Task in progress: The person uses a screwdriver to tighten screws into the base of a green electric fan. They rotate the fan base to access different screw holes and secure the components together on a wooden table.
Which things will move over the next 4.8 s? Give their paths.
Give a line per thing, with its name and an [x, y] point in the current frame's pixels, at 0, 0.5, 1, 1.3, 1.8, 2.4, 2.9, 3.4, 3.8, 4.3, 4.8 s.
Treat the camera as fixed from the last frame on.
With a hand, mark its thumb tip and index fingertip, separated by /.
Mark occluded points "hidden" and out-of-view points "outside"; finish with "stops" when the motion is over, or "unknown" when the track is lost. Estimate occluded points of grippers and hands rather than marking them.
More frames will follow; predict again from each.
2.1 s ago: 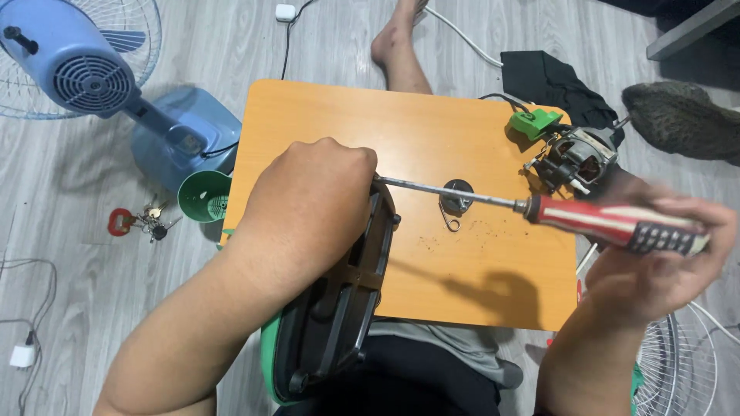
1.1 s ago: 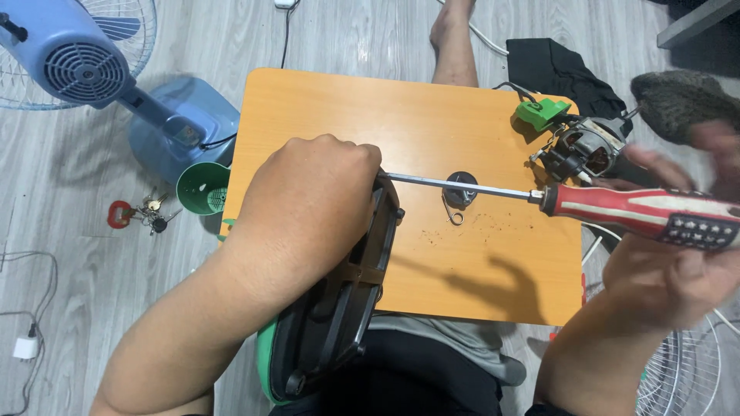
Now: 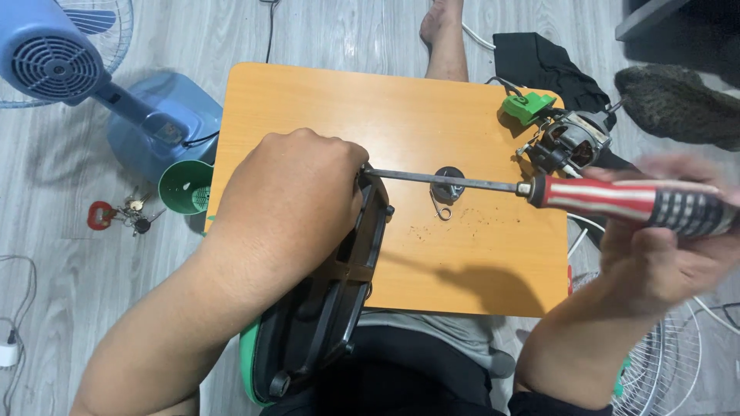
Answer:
screwdriver with flag-pattern handle: [553, 192] [546, 190] [552, 184] [549, 181] [549, 178] [543, 177] [545, 185] [546, 175] [547, 169] [539, 170] [540, 171]
right hand: [651, 248]/[714, 176] [649, 226]/[688, 179] [681, 210]/[698, 178] [651, 225]/[691, 160] [636, 220]/[674, 158] [628, 170]/[622, 168] [686, 213]/[685, 166] [642, 209]/[695, 162] [659, 199]/[701, 97] [648, 194]/[701, 136] [652, 163]/[683, 143]

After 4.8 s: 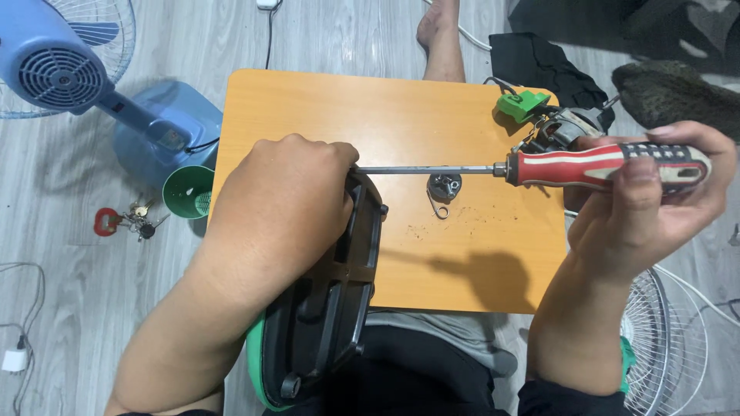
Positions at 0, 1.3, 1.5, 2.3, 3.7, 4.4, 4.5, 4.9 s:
green fan base with stem: [317, 291] [316, 289] [318, 289] [315, 292] [306, 289] [314, 275] [317, 276] [319, 280]
screwdriver with flag-pattern handle: [532, 169] [529, 193] [527, 176] [517, 181] [553, 201] [559, 223] [558, 219] [534, 196]
left hand: [329, 192]/[327, 182] [315, 203]/[347, 160] [315, 208]/[350, 163] [316, 214]/[348, 164] [317, 217]/[347, 176] [319, 219]/[355, 160] [326, 216]/[358, 158] [327, 223]/[357, 153]
right hand: [641, 158]/[671, 138] [610, 218]/[663, 172] [620, 174]/[636, 149] [578, 178]/[582, 178] [637, 244]/[657, 175] [651, 244]/[664, 211] [655, 218]/[636, 217] [612, 199]/[606, 192]

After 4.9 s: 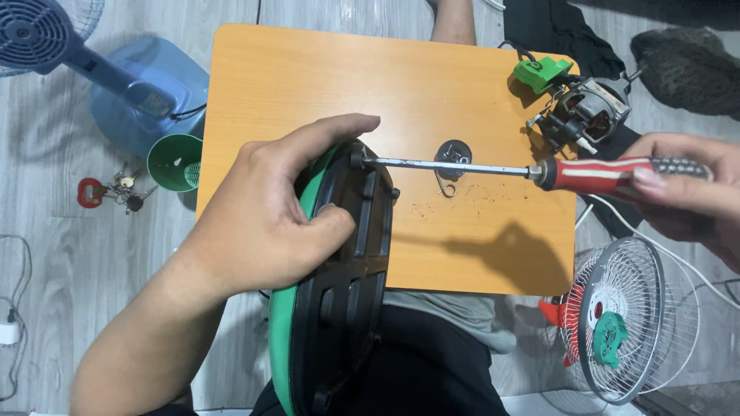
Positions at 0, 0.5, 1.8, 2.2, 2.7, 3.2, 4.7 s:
green fan base with stem: [328, 277] [327, 284] [349, 295] [353, 299] [352, 303] stops
screwdriver with flag-pattern handle: [550, 174] [580, 158] [589, 179] [586, 185] [591, 194] [605, 199] [603, 221]
left hand: [336, 213]/[370, 130] [337, 209]/[380, 144] [356, 245]/[390, 174] [365, 250]/[392, 183] [367, 258]/[396, 194] [361, 288]/[403, 180] [343, 296]/[399, 193]
right hand: [637, 179]/[629, 171] [700, 154]/[702, 116] [723, 204]/outside [720, 192]/outside [727, 218]/outside outside outside

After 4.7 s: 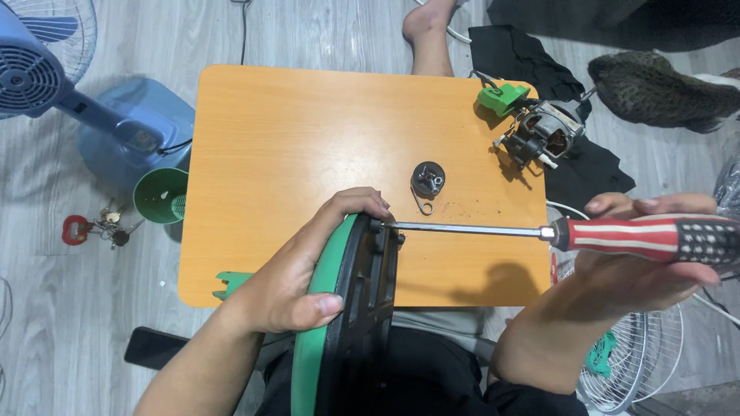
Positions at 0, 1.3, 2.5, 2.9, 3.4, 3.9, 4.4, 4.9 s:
screwdriver with flag-pattern handle: [572, 235] [557, 234] [569, 233] [567, 242] [565, 250] [562, 257] [568, 255] [571, 259]
right hand: [705, 287]/[718, 224] [665, 252]/[703, 212] [662, 258]/[717, 213] [668, 267]/[724, 222] [676, 270]/[729, 243] [700, 276]/[704, 249] [675, 288]/[731, 262] [666, 285]/[729, 244]

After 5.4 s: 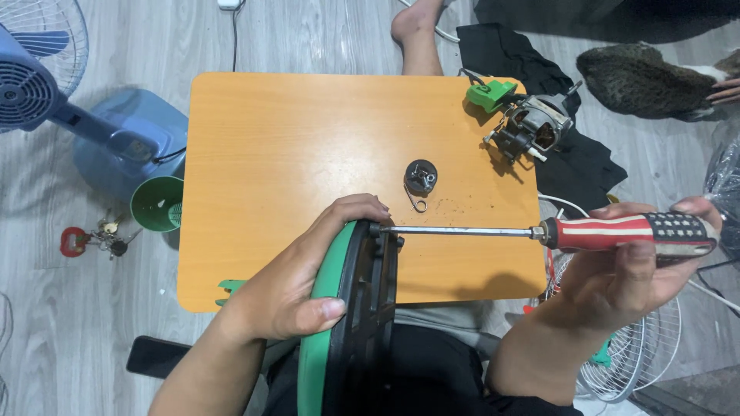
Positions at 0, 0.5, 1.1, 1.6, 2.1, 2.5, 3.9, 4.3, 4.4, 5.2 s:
green fan base with stem: [347, 318] [340, 320] [331, 312] [338, 302] [274, 273] [244, 272] hidden hidden hidden [35, 314]
screwdriver with flag-pattern handle: [554, 233] [532, 233] [509, 240] [499, 227] [496, 225] [496, 219] [502, 213] [503, 214] stops
left hand: [337, 309]/[384, 218] [295, 276]/[321, 203] [264, 332]/[254, 284] [208, 342]/[186, 300] [126, 289]/[95, 267] [179, 245]/[182, 195] unknown
right hand: [639, 241]/[697, 203] [629, 261]/[652, 220] [521, 271]/[565, 270] [501, 260]/[532, 265] [499, 260]/[523, 264] [499, 255]/[521, 258] [505, 249]/[524, 250] [508, 249]/[527, 249] [509, 249]/[529, 251] [513, 251]/[532, 255]

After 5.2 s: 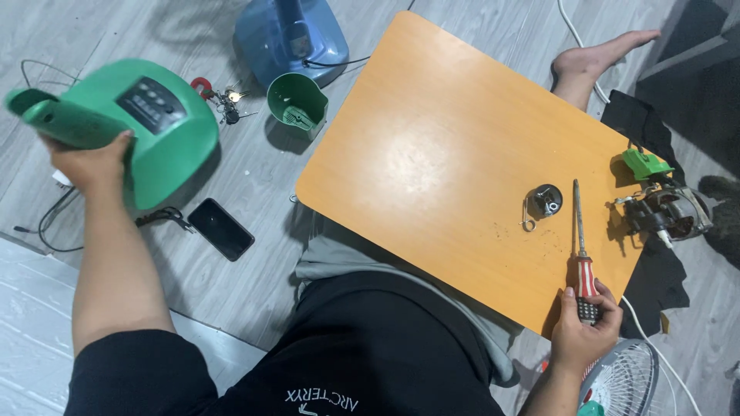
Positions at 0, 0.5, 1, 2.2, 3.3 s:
green fan base with stem: [139, 129] [153, 149] [141, 157] stops
screwdriver with flag-pattern handle: [584, 258] [585, 256] [577, 256] [571, 252] [549, 255]
black smartphone: [221, 229] [221, 229] [221, 229] [214, 223] [241, 219]
left hand: [124, 135]/[51, 125] [138, 154]/[83, 126] [111, 174]/[75, 169] [236, 225]/[187, 233] [333, 178]/[306, 137]
right hand: [569, 292]/[589, 303] [569, 291]/[591, 301] [563, 293]/[583, 300] [556, 288]/[573, 292] [532, 290]/[547, 292]

